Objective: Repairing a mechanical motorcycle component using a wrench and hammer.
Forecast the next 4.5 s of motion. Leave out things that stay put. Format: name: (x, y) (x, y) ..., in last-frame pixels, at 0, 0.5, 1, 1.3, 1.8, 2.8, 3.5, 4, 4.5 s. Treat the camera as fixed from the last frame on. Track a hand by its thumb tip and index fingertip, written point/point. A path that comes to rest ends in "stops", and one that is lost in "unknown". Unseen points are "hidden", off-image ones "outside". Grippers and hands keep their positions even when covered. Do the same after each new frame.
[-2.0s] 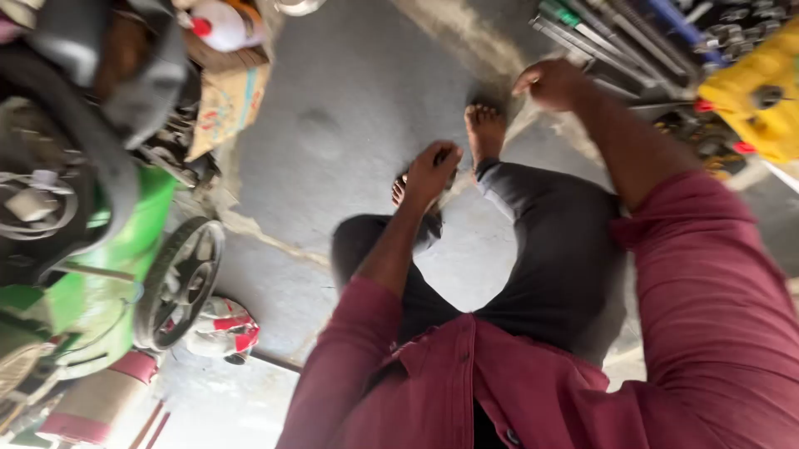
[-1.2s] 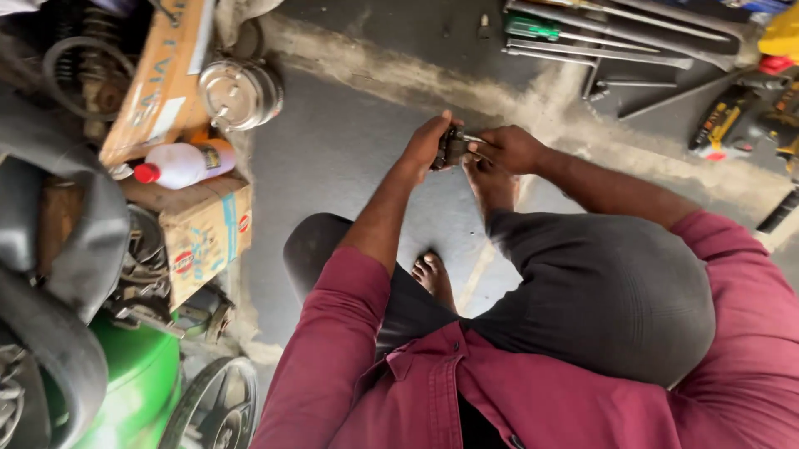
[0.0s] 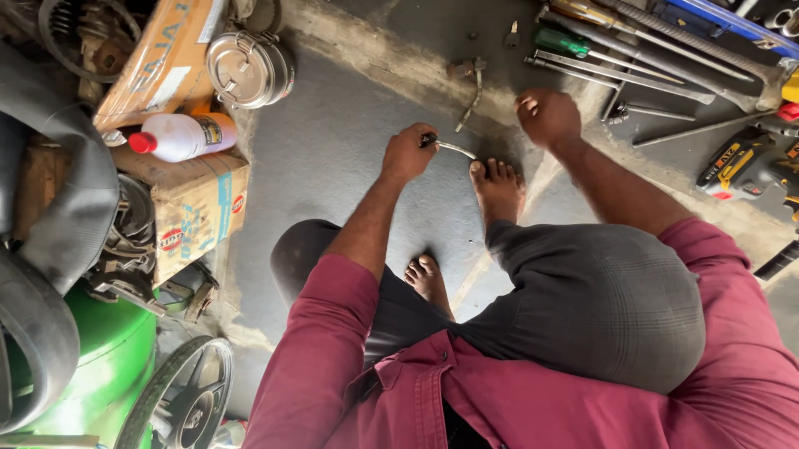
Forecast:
threaded bolt with bent rod handle: (443, 145) (429, 104) (423, 115) (421, 113) (414, 110) (485, 147) (472, 149) (476, 139) (488, 144)
hammer with long silver handle: hidden outside outside outside outside (447, 45) stops
left hand: (437, 144)/(432, 131) (427, 118)/(422, 103) (418, 131)/(413, 118) (418, 129)/(413, 112) (414, 134)/(400, 107) (474, 137)/(472, 121) (463, 143)/(450, 156) (451, 135)/(443, 161) (464, 144)/(455, 172)
right hand: (520, 110)/(515, 109) (550, 48)/(552, 26) (533, 3)/outside outside (477, 52)/(478, 26) (512, 117)/(506, 122) (482, 120)/(492, 106) (486, 142)/(482, 138) (495, 113)/(476, 120)

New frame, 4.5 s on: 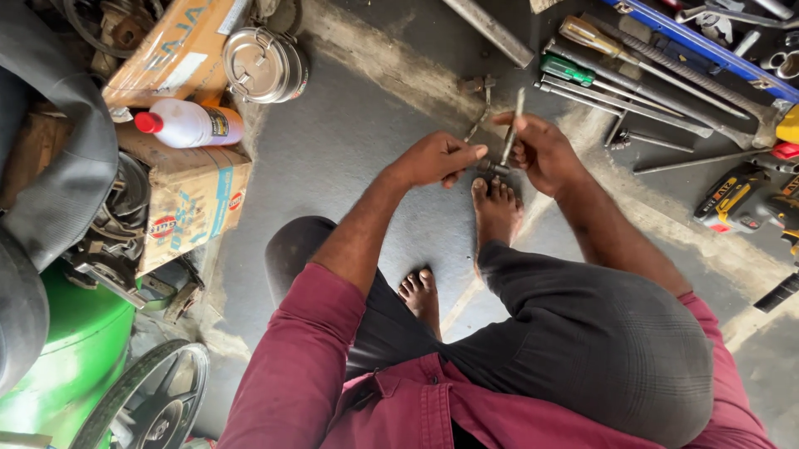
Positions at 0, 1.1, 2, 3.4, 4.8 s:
threaded bolt with bent rod handle: (507, 150) (504, 143) (501, 148) (494, 154) (484, 136)
left hand: (484, 146)/(470, 174) (479, 131)/(455, 160) (477, 137)/(460, 163) (468, 124)/(446, 157) (455, 123)/(443, 150)
right hand: (518, 119)/(497, 125) (545, 115)/(483, 134) (563, 106)/(488, 127) (529, 125)/(486, 172) (561, 106)/(505, 169)

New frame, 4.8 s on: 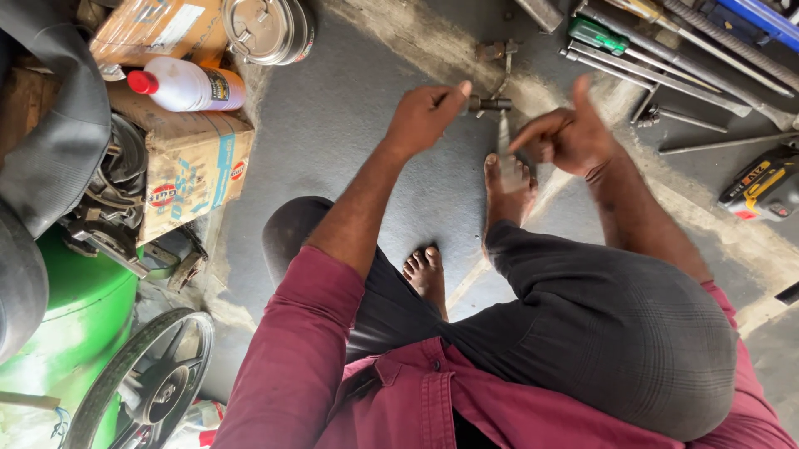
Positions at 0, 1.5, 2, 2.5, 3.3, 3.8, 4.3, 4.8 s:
threaded bolt with bent rod handle: (501, 110) (489, 91) (487, 97) (490, 92) (489, 95) (489, 90) (494, 95) (496, 97)
small dark threaded metal sleeve: (468, 104) (457, 96) (452, 96) (449, 101) (452, 102) stops
left hand: (470, 94)/(455, 124) (457, 91)/(435, 122) (448, 83)/(434, 116) (448, 89)/(441, 117) (448, 87)/(453, 112) (449, 92)/(434, 126) (448, 94)/(445, 121) (451, 100)/(440, 126)
right hand: (587, 80)/(520, 147) (599, 51)/(503, 77) (565, 57)/(486, 99) (587, 37)/(496, 69) (558, 51)/(477, 80) (569, 46)/(479, 77) (569, 53)/(481, 80) (584, 46)/(496, 82)

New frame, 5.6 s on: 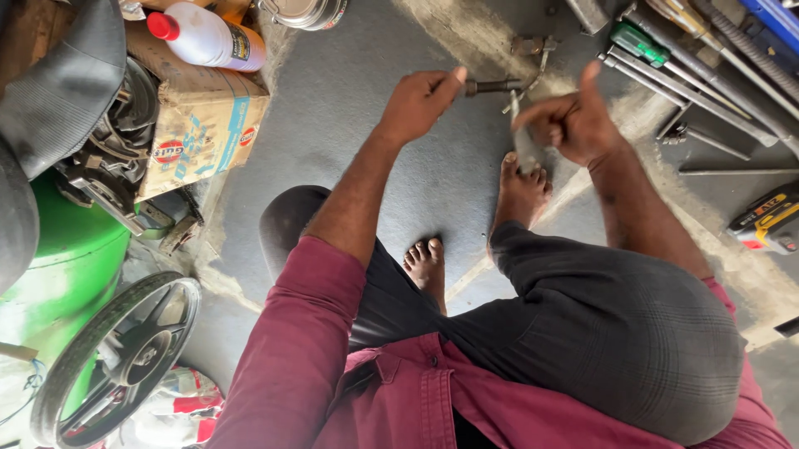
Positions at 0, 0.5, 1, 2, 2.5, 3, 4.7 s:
threaded bolt with bent rod handle: (513, 95) (510, 95) (516, 91) (493, 115) (489, 119) (477, 104) (458, 99)
small dark threaded metal sleeve: (468, 87) (468, 88) (476, 90) (462, 154) (457, 178) stops
left hand: (467, 78)/(463, 99) (466, 74)/(443, 107) (470, 72)/(451, 109) (456, 124)/(434, 128) (460, 149)/(447, 145) (469, 112)/(476, 117) (457, 114)/(450, 100)
right hand: (596, 68)/(522, 125) (580, 78)/(517, 136) (584, 71)/(507, 109) (536, 90)/(527, 97) (494, 145)/(504, 122) (478, 131)/(472, 124) unknown

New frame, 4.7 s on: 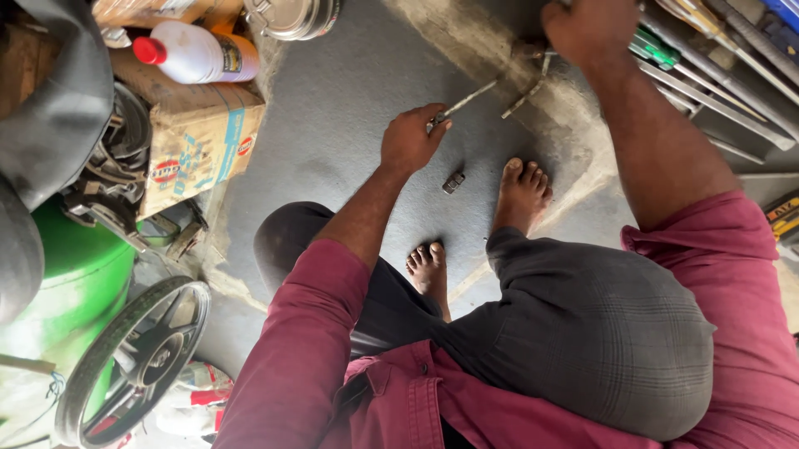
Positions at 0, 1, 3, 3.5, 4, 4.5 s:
threaded bolt with bent rod handle: (452, 109) (458, 118) (462, 114) (466, 116) (457, 109) (419, 89)
hammer with long silver handle: hidden (525, 137) (562, 143) stops
hammer with dark brown handle: hidden hidden hidden hidden (634, 5) (538, 14)
left hand: (451, 123)/(444, 108) (458, 133)/(451, 128) (454, 127)/(449, 118) (457, 128)/(452, 119) (448, 124)/(443, 115) (422, 105)/(416, 98)

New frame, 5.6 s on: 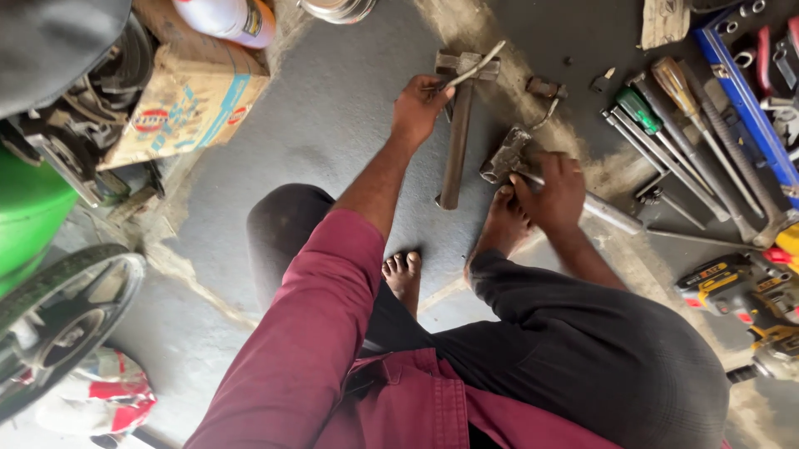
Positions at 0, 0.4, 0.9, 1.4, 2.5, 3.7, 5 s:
hammer with long silver handle: (549, 185) (551, 182) (540, 161) (526, 109) (525, 102) (539, 97) (528, 175)
left hand: (453, 89)/(443, 80) (450, 81)/(444, 86) (455, 82)/(448, 92) (451, 85)/(445, 102) (451, 86)/(444, 104) (444, 88)/(436, 102) (461, 100)/(450, 88)
right hand: (513, 177)/(534, 157) (529, 183)/(549, 168) (521, 167)/(534, 158) (497, 120)/(520, 97) (495, 118)/(519, 98) (511, 117)/(540, 79) (507, 180)/(521, 164)

